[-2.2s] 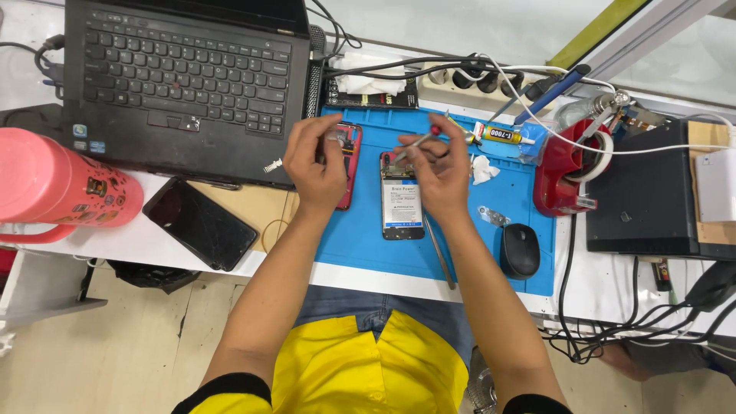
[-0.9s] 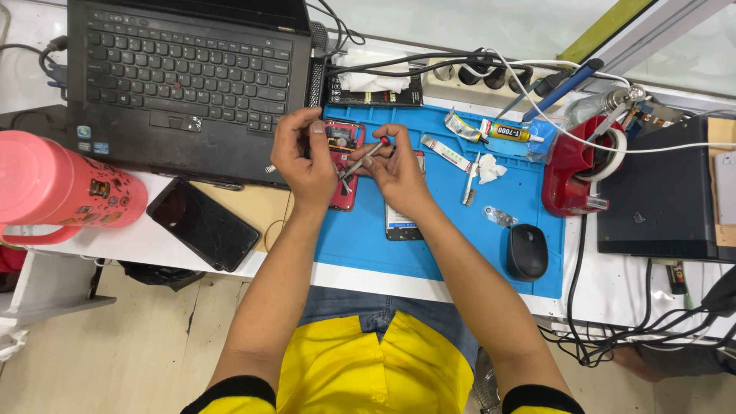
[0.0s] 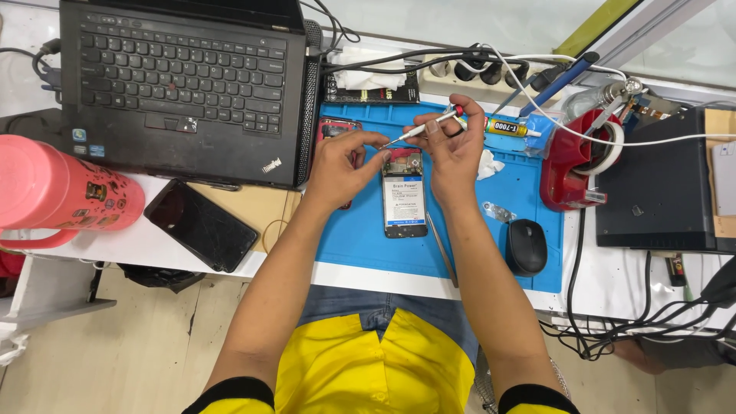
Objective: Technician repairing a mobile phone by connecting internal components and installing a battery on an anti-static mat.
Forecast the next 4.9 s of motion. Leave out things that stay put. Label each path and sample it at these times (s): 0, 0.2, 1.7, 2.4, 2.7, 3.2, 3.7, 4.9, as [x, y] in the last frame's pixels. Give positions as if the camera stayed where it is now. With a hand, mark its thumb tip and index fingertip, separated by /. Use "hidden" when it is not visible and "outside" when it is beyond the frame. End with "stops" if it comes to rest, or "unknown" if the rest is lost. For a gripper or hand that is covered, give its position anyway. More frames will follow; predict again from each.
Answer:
small silver screwdriver with red cap: [423, 127] [428, 125] [414, 141] [417, 144] [426, 140] [416, 143] [411, 144] [409, 139]
left hand: [384, 150]/[390, 138] [383, 146]/[387, 140] [378, 147]/[377, 149] [391, 156]/[391, 155] [389, 168]/[400, 151] [381, 168]/[395, 157] [382, 163]/[392, 155] [383, 160]/[386, 149]
right hand: [433, 121]/[455, 97] [435, 121]/[461, 97] [412, 144]/[435, 123] [409, 149]/[434, 118] [423, 143]/[448, 114] [412, 147]/[427, 115] [407, 149]/[418, 118] [411, 145]/[412, 110]

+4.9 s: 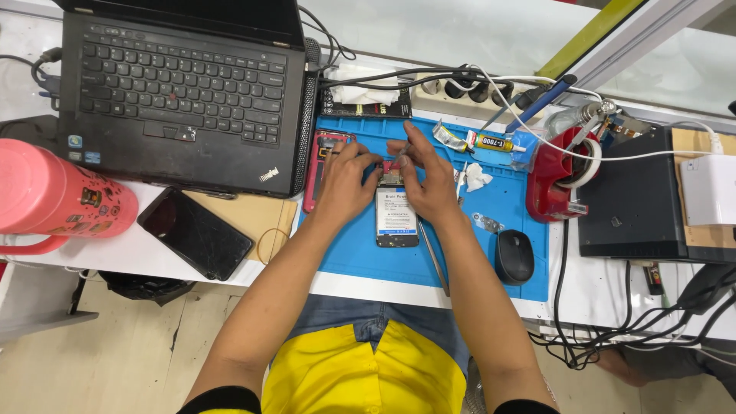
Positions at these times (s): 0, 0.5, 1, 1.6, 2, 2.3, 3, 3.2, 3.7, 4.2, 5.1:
small silver screwdriver with red cap: [404, 151] [401, 153] [402, 154] [398, 153] [396, 154] [396, 154] [385, 155] [376, 160] [340, 165] [347, 173] [430, 149]
left hand: [377, 171]/[380, 161] [377, 171]/[380, 161] [377, 171]/[380, 162] [378, 170]/[381, 161] [377, 171]/[380, 162] [378, 172]/[380, 161] [291, 127]/[299, 114] [275, 130]/[288, 115] [281, 137]/[293, 118] [287, 136]/[297, 118] [390, 171]/[400, 160]
right hand: [405, 157]/[407, 123] [403, 157]/[406, 128] [396, 158]/[405, 128] [400, 158]/[399, 132] [397, 159]/[397, 133] [398, 160]/[399, 134] [385, 159]/[407, 124] [377, 164]/[394, 126] [341, 169]/[344, 130] [347, 181]/[349, 141] [432, 152]/[461, 115]

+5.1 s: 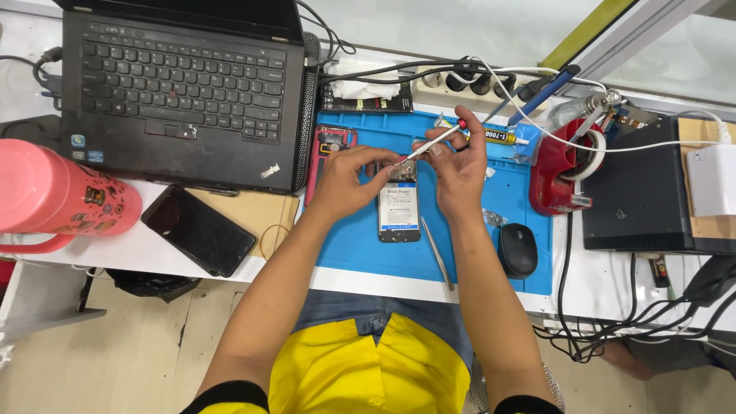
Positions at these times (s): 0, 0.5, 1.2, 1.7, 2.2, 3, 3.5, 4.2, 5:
small silver screwdriver with red cap: [430, 144] [427, 146] [439, 143] [437, 144] [438, 144] [429, 147] [419, 147] [416, 145] [412, 145]
left hand: [390, 166]/[400, 155] [385, 162]/[390, 157] [386, 159]/[387, 157] [388, 159]/[387, 157] [388, 160]/[389, 158] [390, 172]/[400, 158] [388, 175]/[397, 160] [390, 176]/[397, 162] [376, 167]/[385, 156]
right hand: [433, 146]/[462, 108] [426, 151]/[455, 118] [444, 145]/[482, 117] [441, 145]/[475, 117] [436, 147]/[474, 117] [431, 152]/[450, 125] [417, 153]/[424, 127] [418, 153]/[420, 127] [412, 151]/[418, 123]

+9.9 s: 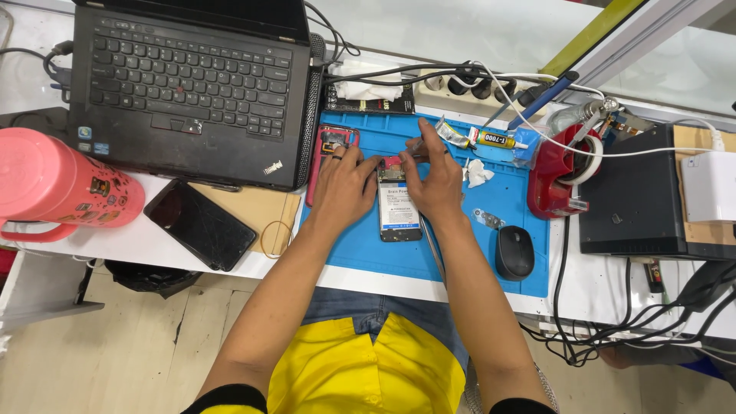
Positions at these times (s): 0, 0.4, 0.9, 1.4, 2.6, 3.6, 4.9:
small silver screwdriver with red cap: [414, 145] [414, 144] [412, 146] [412, 147] [351, 163] [379, 152] [426, 140]
left hand: [373, 175]/[379, 159] [372, 175]/[378, 160] [373, 176]/[380, 160] [373, 175]/[378, 159] [281, 142]/[287, 129] [334, 146]/[344, 138] [376, 174]/[381, 167]
right hand: [407, 153]/[422, 121] [409, 153]/[424, 120] [409, 153]/[416, 124] [410, 151]/[418, 123] [351, 172]/[356, 131] [376, 160]/[396, 116] [426, 139]/[454, 116]

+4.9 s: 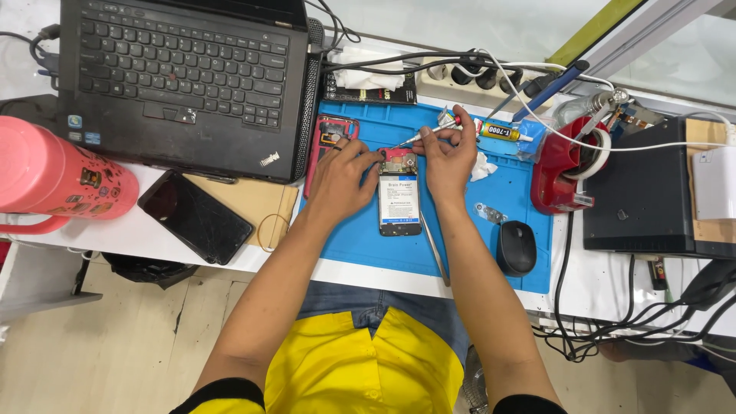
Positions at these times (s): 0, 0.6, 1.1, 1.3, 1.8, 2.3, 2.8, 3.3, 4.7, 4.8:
left hand: [375, 167]/[381, 160] [375, 167]/[380, 162] [375, 170]/[381, 162] [376, 170]/[380, 162] [376, 170]/[380, 162] [390, 178]/[392, 153] [392, 175]/[396, 151] [390, 172]/[390, 155] [387, 172]/[390, 148] [386, 168]/[387, 144]

